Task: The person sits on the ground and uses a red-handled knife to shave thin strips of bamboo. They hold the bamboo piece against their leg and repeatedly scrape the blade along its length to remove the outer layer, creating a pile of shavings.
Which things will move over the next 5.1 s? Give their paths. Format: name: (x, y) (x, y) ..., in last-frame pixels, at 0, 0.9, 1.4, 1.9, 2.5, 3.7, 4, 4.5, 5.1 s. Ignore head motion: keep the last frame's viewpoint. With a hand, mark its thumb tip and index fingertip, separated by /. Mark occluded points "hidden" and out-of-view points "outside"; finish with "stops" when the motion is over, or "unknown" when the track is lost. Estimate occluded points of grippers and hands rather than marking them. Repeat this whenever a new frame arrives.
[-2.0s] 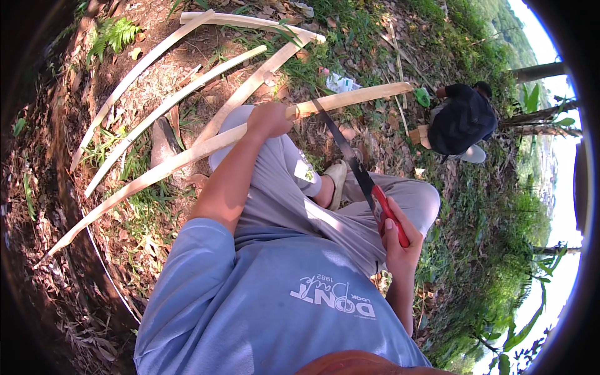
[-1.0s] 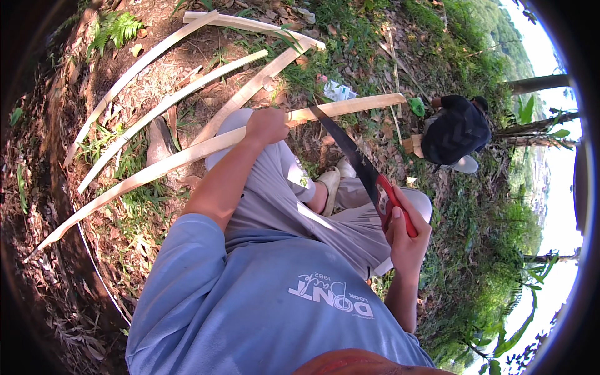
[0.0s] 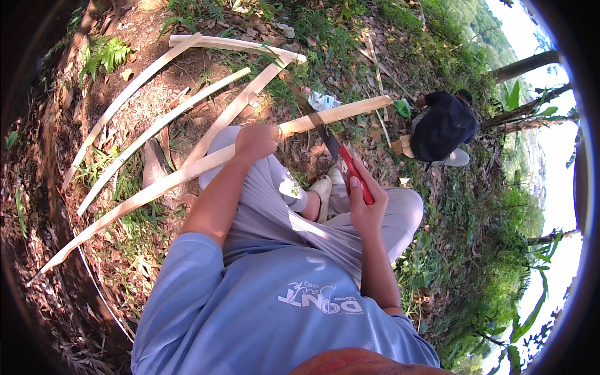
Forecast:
red-handled pruning saw: (331, 143) (332, 166) (328, 163) (330, 162) (331, 162) (336, 177) (340, 172) (344, 166) (294, 105)
right hand: (354, 181)/(358, 162) (354, 199)/(356, 182) (349, 197)/(351, 180) (352, 193)/(353, 178) (353, 191)/(355, 176) (361, 216)/(362, 200) (370, 203)/(369, 188) (366, 195)/(366, 178) (309, 129)/(312, 116)

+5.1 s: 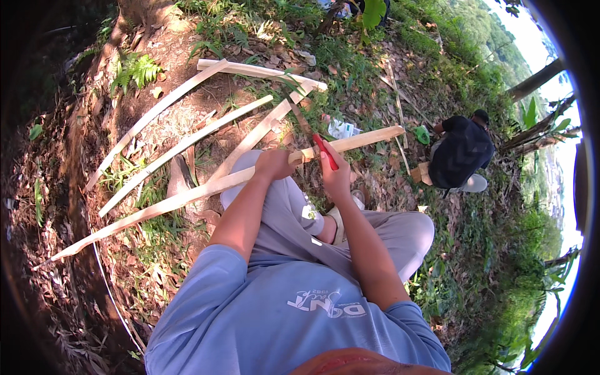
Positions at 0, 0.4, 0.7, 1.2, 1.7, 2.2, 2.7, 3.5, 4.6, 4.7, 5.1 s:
red-handled pruning saw: (310, 132) (352, 206) (336, 182) (312, 140) (352, 206) (311, 140) (341, 184) (312, 137) (320, 149) (327, 153) (395, 143)
long tapered bamboo strip: (206, 190) (210, 189) (207, 190) (203, 191) (210, 187) (207, 189) (211, 184) (213, 186) (207, 190) (209, 189) (176, 212)
right hand: (324, 155)/(327, 143) (374, 241)/(376, 226) (356, 210)/(359, 195) (328, 166)/(330, 154) (376, 243)/(377, 227) (328, 160)/(329, 149) (361, 211)/(362, 197) (325, 159)/(328, 149) (338, 172)/(341, 160) (343, 179)/(347, 165) (420, 207)/(425, 184)

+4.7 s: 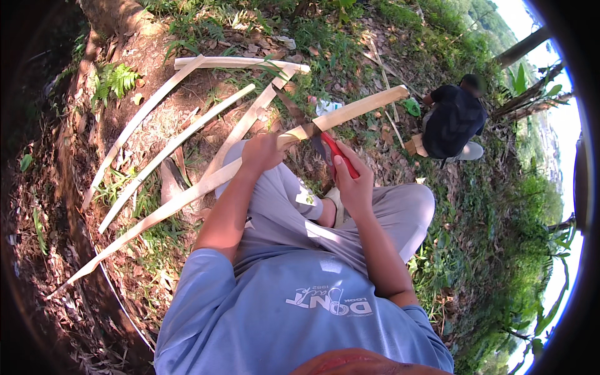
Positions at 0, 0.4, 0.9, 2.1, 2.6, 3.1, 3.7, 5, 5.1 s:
red-handled pruning saw: (315, 134) (385, 116) (339, 130) (236, 189) (338, 189) (377, 193) (356, 175) (302, 148) (288, 154)
long tapered bamboo strip: (200, 188) (171, 216) (160, 230) (173, 218) (179, 210) (192, 224) (176, 262) (123, 270) (118, 276)
left hand: (284, 150)/(275, 144) (285, 161)/(281, 157) (185, 185)/(176, 190) (91, 259)/(87, 258) (265, 125)/(253, 115) (302, 155)/(289, 149) (298, 178)/(283, 156) (68, 297)/(70, 294) (63, 303)/(65, 301)
right hand: (335, 159)/(338, 144) (418, 181)/(421, 156) (346, 161)/(342, 141) (271, 235)/(253, 226) (356, 239)/(366, 201) (389, 239)/(399, 210) (361, 191)/(361, 165) (301, 176)/(299, 168) (288, 184)/(287, 175)

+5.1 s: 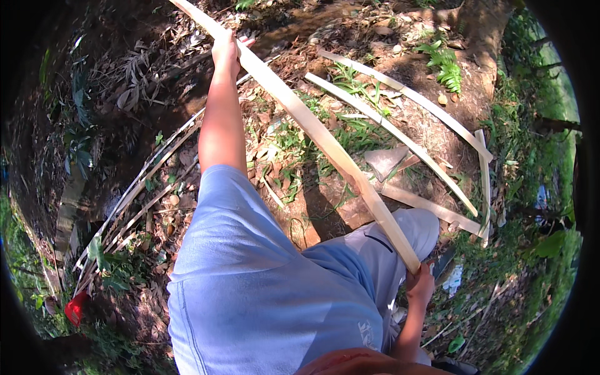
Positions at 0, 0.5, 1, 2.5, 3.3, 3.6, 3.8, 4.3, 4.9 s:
red-handled pruning saw: (437, 267) (443, 253) (446, 259) (461, 261) (456, 261) (452, 265) (448, 267) (423, 306) (456, 261)
long tapered bamboo strip: (300, 112) (331, 146) (367, 166) (381, 173) stops
left hand: (231, 31)/(234, 34) (409, 177)/(423, 151) (403, 244)/(417, 232) (427, 250)/(428, 246) (427, 251)/(429, 246) (426, 251)/(428, 247) (426, 251)/(427, 246) (426, 252)/(426, 246) (426, 250)/(426, 241)
right hand: (411, 273)/(418, 270) (405, 254)/(410, 254) (418, 263)/(437, 252) (447, 277)/(455, 275) (444, 282)/(451, 276) (440, 283)/(446, 277) (435, 288)/(441, 282) (409, 333)/(415, 326) (439, 280)/(447, 275)

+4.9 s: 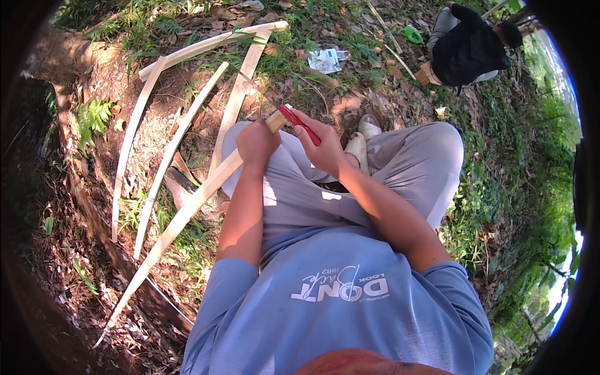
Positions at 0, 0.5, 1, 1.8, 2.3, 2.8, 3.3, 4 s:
red-handled pruning saw: (275, 105) (320, 151) (282, 106) (269, 99) (277, 97) stops
long tapered bamboo strip: (192, 205) (197, 202) (190, 207) (192, 210) (200, 199) (200, 199) (185, 218) (181, 222)
left hand: (273, 132)/(264, 131) (271, 133)/(262, 132) (274, 134)/(264, 132) (249, 124)/(243, 113) unknown
right hand: (299, 129)/(296, 112) (342, 177)/(336, 155) (307, 131)/(304, 114) (292, 120)/(287, 104) (299, 118)/(295, 104) (298, 118)/(293, 105) (291, 127)/(291, 102) (304, 118)/(301, 102)

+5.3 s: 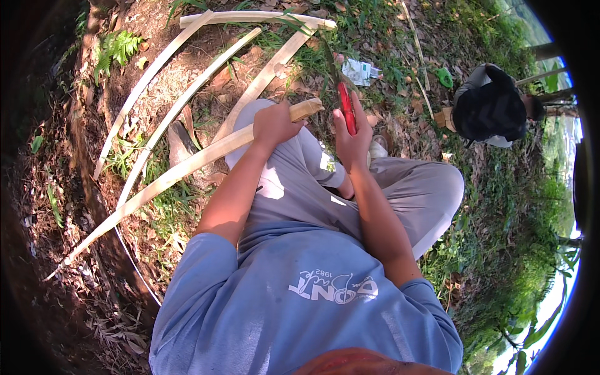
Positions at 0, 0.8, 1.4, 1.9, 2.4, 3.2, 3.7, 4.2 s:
red-handled pruning saw: (338, 82) (309, 86) (309, 88) (308, 87) (309, 87) (312, 89) (317, 88) (312, 89)
long tapered bamboo strip: (175, 174) (175, 172) (174, 172) (175, 171) (176, 172) (165, 179) stops
left hand: (306, 125)/(285, 116) (292, 117)/(288, 113) (294, 121)/(292, 114) (296, 125)/(292, 111) (290, 127)/(292, 112) (297, 122)/(294, 118) stops
right hand: (335, 113)/(350, 94) (327, 113)/(329, 95) (328, 116)/(329, 99) (331, 116)/(330, 100) (331, 116)/(330, 101) (336, 118)/(334, 100) (342, 115)/(342, 98) (338, 115)/(336, 98)

